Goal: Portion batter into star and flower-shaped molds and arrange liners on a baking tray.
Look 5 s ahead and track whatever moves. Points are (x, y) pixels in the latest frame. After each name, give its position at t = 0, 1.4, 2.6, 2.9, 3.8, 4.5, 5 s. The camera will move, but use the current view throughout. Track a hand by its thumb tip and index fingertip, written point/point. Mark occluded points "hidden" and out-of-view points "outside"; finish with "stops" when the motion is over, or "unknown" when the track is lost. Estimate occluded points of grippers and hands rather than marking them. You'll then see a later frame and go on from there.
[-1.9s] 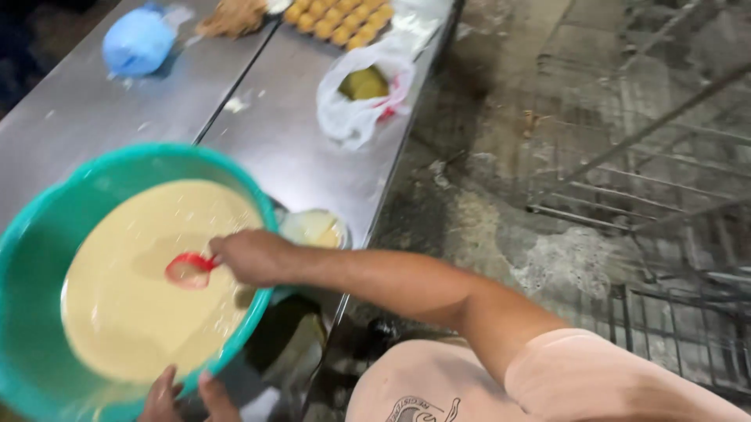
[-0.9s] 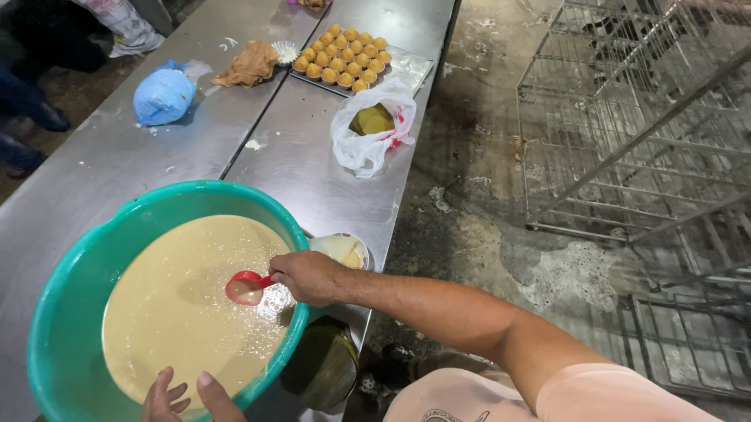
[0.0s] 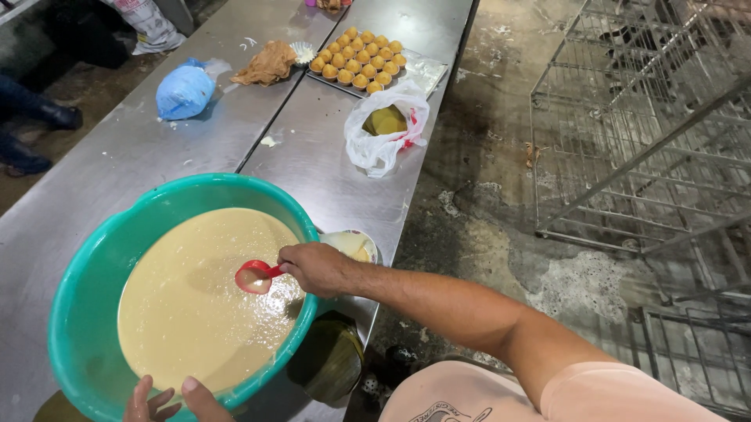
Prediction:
red plastic measuring scoop: (257, 275) (254, 278) (247, 301) (261, 297) (242, 252) (268, 231) (263, 248)
left hand: (186, 377)/(144, 386) (175, 395)/(133, 408) outside outside outside outside outside
right hand: (282, 270)/(285, 270) (280, 270)/(283, 270) (274, 287)/(272, 285) (288, 275)/(282, 281) (268, 232)/(273, 239) (294, 212)/(305, 219) (288, 230)/(289, 234)

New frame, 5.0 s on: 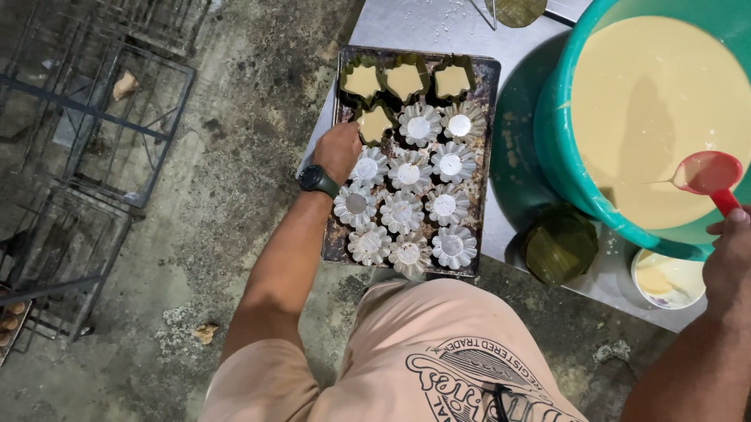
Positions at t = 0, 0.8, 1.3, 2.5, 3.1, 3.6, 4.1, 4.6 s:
red plastic measuring scoop: (711, 176) (722, 167) (707, 139) (675, 116) (641, 116) (642, 118) (582, 87) (563, 111)
round green banana leaf liner: hidden hidden (602, 226) (457, 168) (406, 93) (407, 102) (404, 101) (421, 94)
leaf-lined fluted mold with batter: (374, 123) (397, 98) stops
left hand: (355, 135)/(356, 130) (431, 144)/(409, 108) (557, 257)/(558, 208) (413, 150)/(410, 145) (401, 139)/(414, 117) (400, 127)/(408, 108) (398, 129)/(409, 115) (398, 126)/(405, 123)
right hand: (742, 221)/(721, 215) outside/(744, 205) (749, 168)/(742, 167) (715, 148)/(702, 150) (678, 147)/(670, 149) (679, 150)/(671, 150) (613, 114)/(605, 106) (592, 121)/(585, 127)

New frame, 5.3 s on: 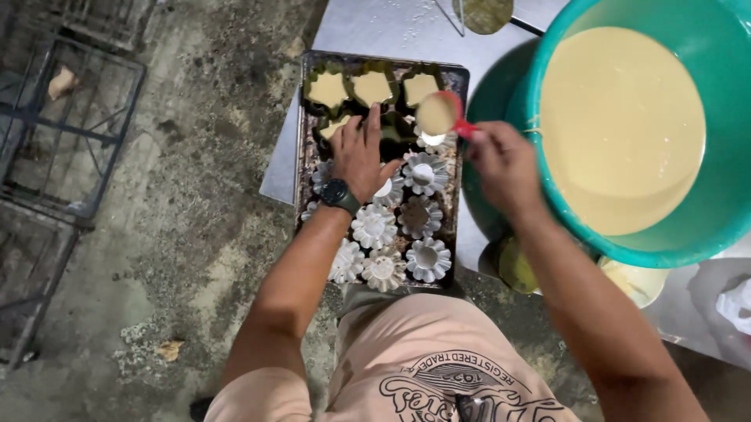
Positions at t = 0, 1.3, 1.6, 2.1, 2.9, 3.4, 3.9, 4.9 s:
red plastic measuring scoop: (442, 115) (431, 70) (427, 87) (500, 82) (661, 119) outside (702, 77) (685, 97)
round green banana leaf liner: hidden hidden hidden hidden (525, 225) (481, 206) (430, 65) (438, 109)
left hand: (397, 164)/(374, 105) (288, 317)/(284, 322) (225, 274)/(212, 276) (393, 208)/(384, 183) (519, 260)/(520, 231) (462, 204)/(456, 194) (416, 110)/(424, 90) (429, 126)/(443, 112)
right hand: (477, 136)/(471, 134) (472, 114)/(469, 94) (458, 124)/(451, 109) (514, 119)/(512, 122) outside (750, 143)/(745, 148) (704, 123)/(695, 129) (689, 140)/(682, 145)

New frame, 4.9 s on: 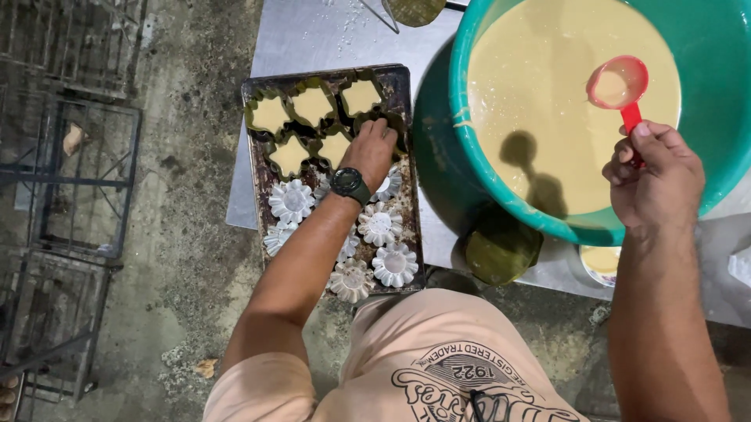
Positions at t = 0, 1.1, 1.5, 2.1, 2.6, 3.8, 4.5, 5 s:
red plastic measuring scoop: (620, 87) (643, 101) (675, 162) (700, 203) (727, 205) outside stops
round green banana leaf liner: (385, 131) (485, 244) (478, 257) (473, 227) (469, 227) (523, 246) (499, 277) (497, 282)
left hand: (380, 148)/(392, 132) (433, 214)/(435, 204) (447, 275)/(456, 269) (497, 272)/(478, 242) (468, 269)/(467, 254) (497, 274)/(513, 253) (501, 309)/(491, 273) (499, 305)/(492, 272)
right hand: (642, 127)/(635, 132) (656, 132)/(644, 139) (658, 137)/(648, 145) (658, 143)/(655, 154) (678, 145)/(675, 153) (555, 277)/(544, 260) (520, 284)/(507, 264) (520, 287)/(508, 268)

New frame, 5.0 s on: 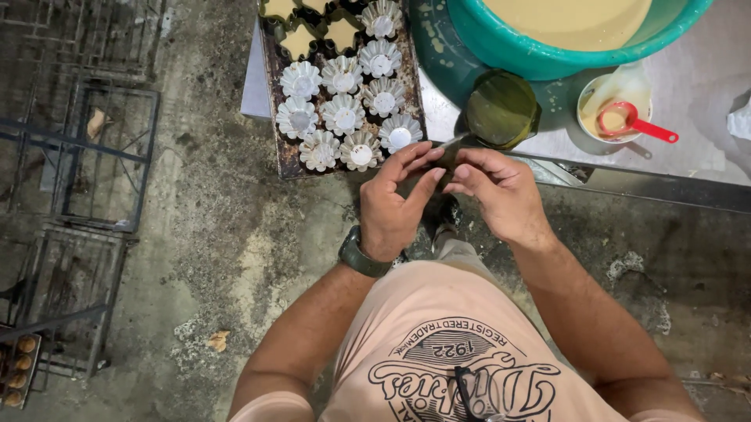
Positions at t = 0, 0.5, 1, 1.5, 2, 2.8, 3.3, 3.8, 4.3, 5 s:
round green banana leaf liner: (439, 162) (434, 184) (432, 195) (441, 172) (458, 166) (457, 169) (457, 166) (452, 158) (448, 137) (366, 126)
left hand: (436, 174)/(426, 142) (424, 164)/(426, 153) (434, 185)/(436, 152) (427, 146)/(393, 119) (454, 191)/(457, 168) (469, 201)/(449, 168) (469, 200)/(451, 168) (446, 166)/(448, 162) (436, 137)/(441, 137) (328, 139)/(339, 119)
right hand: (465, 169)/(455, 157) (462, 165)/(488, 133) (452, 182)/(459, 184) (463, 173)/(475, 183) (471, 164)/(464, 171) (465, 167)/(463, 170) (467, 167)/(464, 168) (457, 161)/(460, 164) (457, 134)/(460, 135) (480, 165)/(483, 150)

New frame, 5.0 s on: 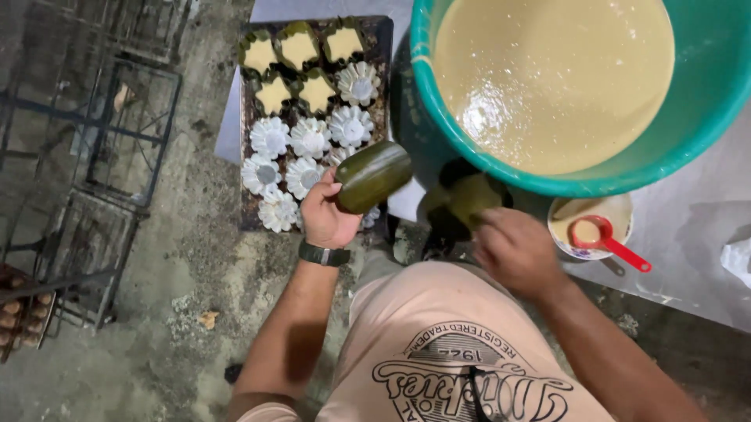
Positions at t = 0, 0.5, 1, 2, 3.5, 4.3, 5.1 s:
red plastic measuring scoop: (595, 236) (595, 236) (595, 236) (595, 236) (595, 236) (605, 245) (683, 180)
round green banana leaf liner: (372, 177) (380, 214) (374, 106) (370, 107) (368, 98) (378, 102) (379, 118)
left hand: (334, 185)/(346, 165) (372, 182)/(375, 175) (354, 99)/(348, 88) (310, 117)/(302, 103) (370, 117)/(377, 104) (373, 112)/(386, 104) (376, 128)/(385, 125)
right hand: (476, 238)/(480, 227) (391, 198)/(390, 190) (393, 97)/(398, 92) (387, 107)/(411, 95) (383, 119)/(399, 107) (631, 270)/(658, 270) (685, 236)/(671, 239)

